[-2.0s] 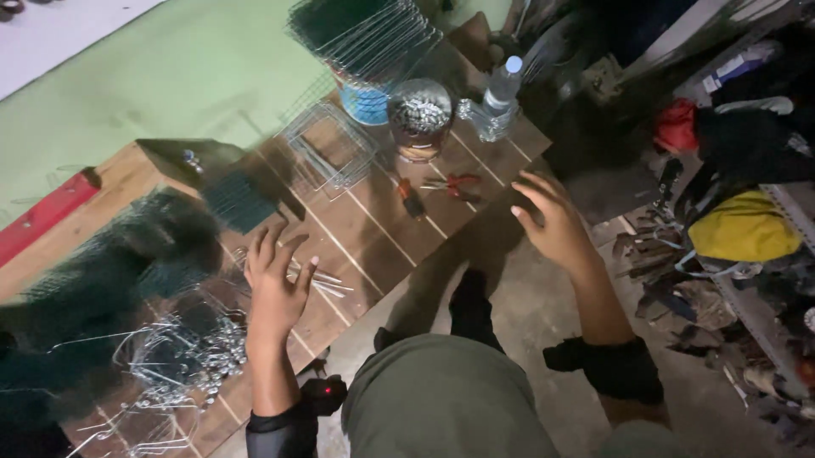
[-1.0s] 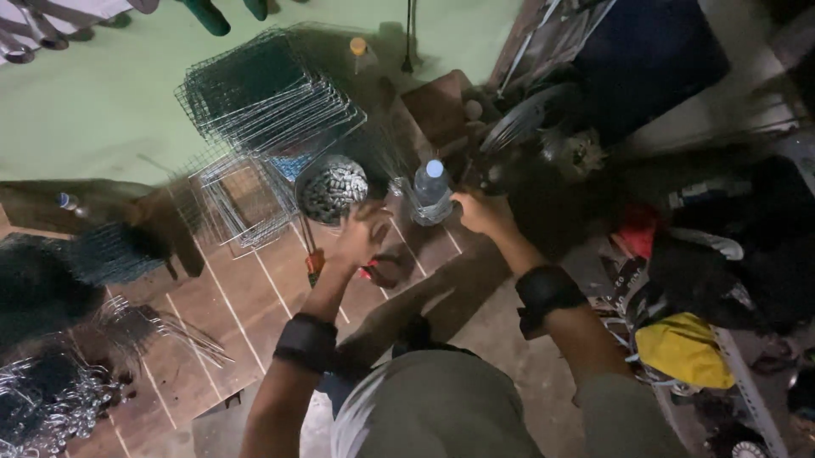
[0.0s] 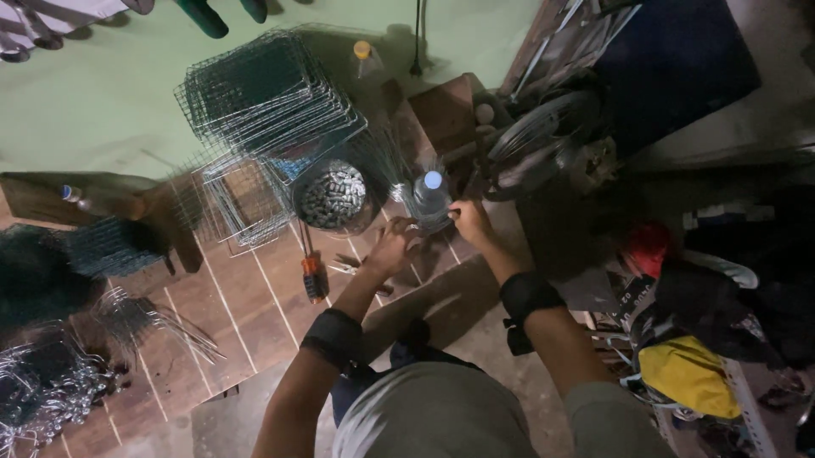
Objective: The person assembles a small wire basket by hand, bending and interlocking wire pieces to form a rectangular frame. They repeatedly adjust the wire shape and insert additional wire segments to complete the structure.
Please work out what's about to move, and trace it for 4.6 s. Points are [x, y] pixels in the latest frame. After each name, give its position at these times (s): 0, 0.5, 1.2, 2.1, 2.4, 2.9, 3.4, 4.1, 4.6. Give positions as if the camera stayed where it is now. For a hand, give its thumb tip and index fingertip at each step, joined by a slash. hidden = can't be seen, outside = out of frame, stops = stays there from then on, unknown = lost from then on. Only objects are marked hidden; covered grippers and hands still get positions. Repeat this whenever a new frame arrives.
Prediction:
bent silver wire frame: hidden hidden [455, 241] [356, 231] [258, 259] [206, 277] [164, 278] [219, 274] [207, 222]
left hand: [419, 249]/[421, 233] [415, 257]/[421, 240] [413, 261]/[414, 237] [304, 292]/[308, 271] [221, 337]/[238, 329] [171, 373]/[182, 364] [158, 375]/[163, 362] [130, 368]/[128, 354] [103, 337]/[99, 324]
right hand: [448, 213]/[449, 206] [444, 228]/[451, 220] [471, 236]/[476, 227] [382, 229]/[385, 236] [308, 220]/[308, 225] [214, 269]/[212, 218] [173, 296]/[169, 282] [254, 282]/[236, 278] [236, 233]/[223, 227]

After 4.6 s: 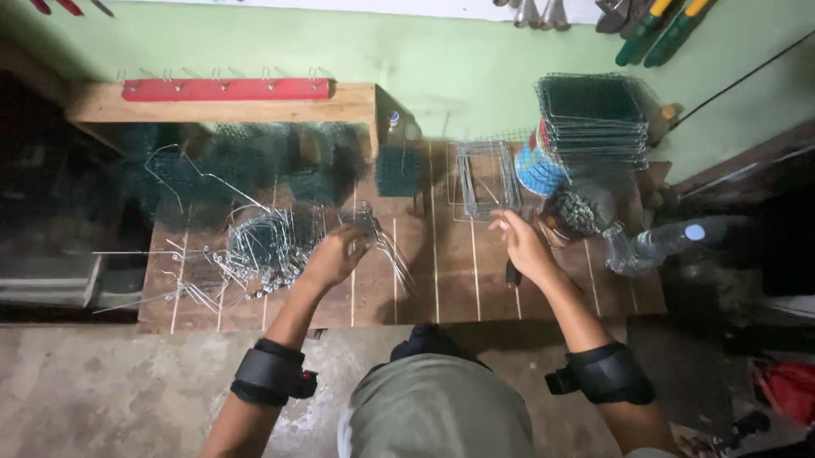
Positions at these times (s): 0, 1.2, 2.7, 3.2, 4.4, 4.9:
bent silver wire frame: [484, 204] [448, 176] [464, 158] [459, 143] [376, 141] [381, 145]
small green wire mesh piece: hidden hidden [352, 102] [334, 106] [272, 131] [270, 126]
left hand: [368, 246]/[366, 234] [382, 173]/[383, 165] [348, 101]/[346, 99] [330, 121]/[325, 101] [279, 155]/[264, 139] [263, 153]/[255, 137]
right hand: [503, 225]/[493, 214] [472, 182]/[462, 171] [492, 168]/[482, 161] [487, 150]/[478, 141] [399, 153]/[392, 139] [410, 155]/[404, 143]

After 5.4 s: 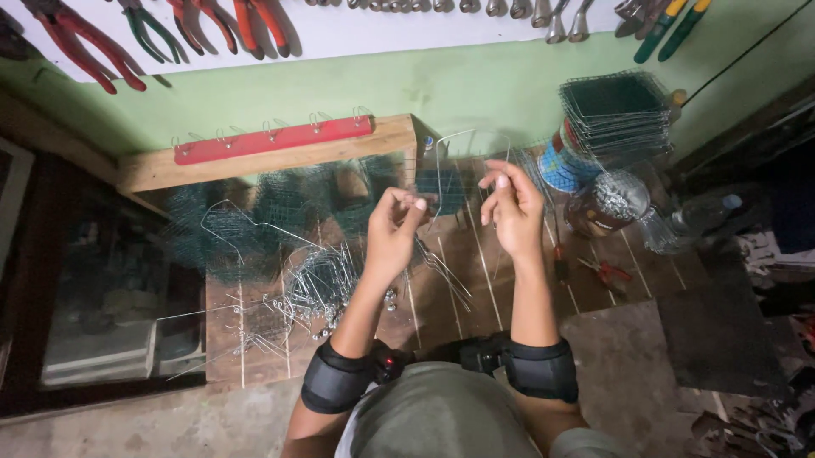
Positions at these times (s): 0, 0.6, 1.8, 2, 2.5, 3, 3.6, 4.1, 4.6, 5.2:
bent silver wire frame: [471, 172] [455, 175] [469, 158] [474, 155] [485, 151] [482, 149] [482, 150] [494, 147] stops
small green wire mesh piece: [427, 178] [451, 170] [471, 155] [477, 155] [486, 150] [485, 151] [488, 151] [500, 146] stops
left hand: [422, 203]/[414, 205] [420, 206]/[418, 210] [453, 191]/[444, 182] [459, 189]/[450, 177] [467, 191]/[460, 171] [458, 187]/[454, 178] [461, 187]/[458, 179] [469, 194]/[465, 179] stops
right hand: [501, 177]/[490, 165] [486, 189]/[481, 165] [504, 190]/[505, 162] [504, 189]/[507, 159] [512, 173]/[511, 160] [508, 170]/[505, 162] [514, 164]/[510, 158] [522, 159]/[519, 166] stops

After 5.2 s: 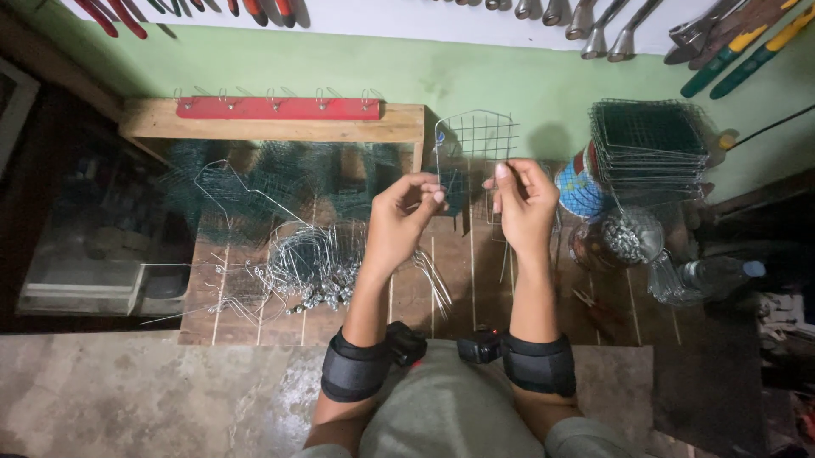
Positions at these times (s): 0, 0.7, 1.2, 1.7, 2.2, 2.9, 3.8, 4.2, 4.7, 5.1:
bent silver wire frame: [472, 151] [474, 152] [486, 149] [486, 149] [483, 147] [479, 145] [475, 149] [454, 162] [469, 145] [469, 144]
small green wire mesh piece: [479, 150] [477, 149] [489, 148] [490, 148] [486, 146] [482, 145] [477, 148] [459, 155] [471, 145] [471, 145]
left hand: [439, 194]/[438, 181] [433, 192]/[435, 177] [437, 193]/[442, 184] [440, 198]/[444, 191] [437, 194]/[441, 188] [432, 189]/[437, 184] [432, 196]/[432, 182] [426, 220]/[440, 200] [426, 199]/[417, 163] [431, 196]/[409, 148]

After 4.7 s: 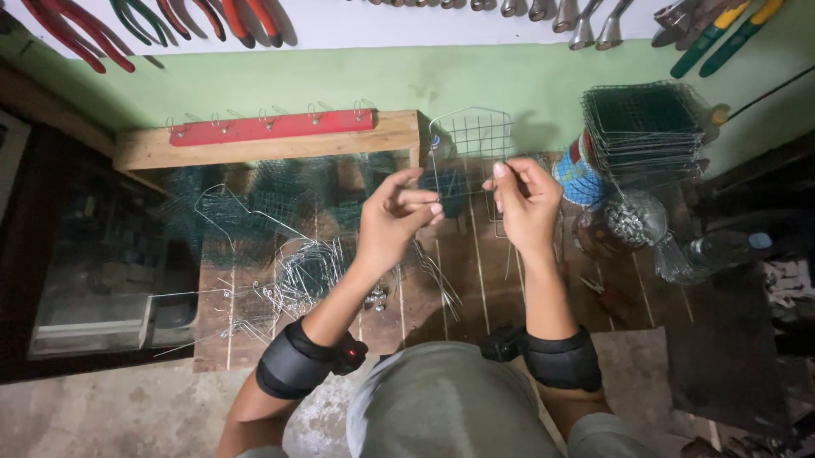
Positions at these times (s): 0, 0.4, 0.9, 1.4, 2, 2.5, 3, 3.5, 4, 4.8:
bent silver wire frame: [470, 150] [470, 150] [468, 155] [476, 151] [482, 148] [480, 152] [461, 158] [444, 150] [432, 148] [426, 148]
small green wire mesh piece: [472, 150] [473, 150] [470, 153] [477, 151] [483, 150] [483, 152] [466, 159] [448, 150] [435, 150] [428, 151]
left hand: [433, 208]/[420, 173] [437, 204]/[410, 159] [438, 205]/[425, 162] [436, 209]/[438, 167] [447, 200]/[446, 194] [444, 205]/[453, 202] [440, 189]/[437, 169] [423, 181]/[414, 159] [416, 178]/[401, 154] [410, 178]/[400, 153]
right hand: [499, 166]/[498, 172] [500, 167]/[499, 171] [499, 172]/[497, 176] [503, 172]/[502, 176] [508, 170]/[507, 173] [510, 172]/[506, 176] [491, 183]/[487, 178] [484, 197]/[479, 182] [480, 197]/[476, 185] [475, 201]/[469, 189]

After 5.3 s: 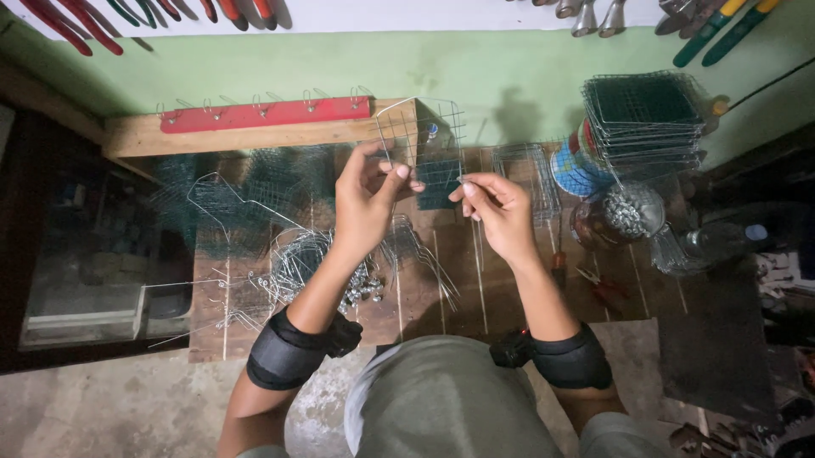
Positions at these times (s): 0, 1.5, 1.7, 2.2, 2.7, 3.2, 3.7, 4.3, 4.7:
left hand: [403, 170]/[392, 144] [400, 174]/[389, 140] [397, 174]/[384, 139] [398, 174]/[366, 114] [399, 176]/[366, 125] [401, 176]/[369, 128] [401, 177]/[371, 130] [402, 177]/[378, 136] [401, 173]/[389, 149]

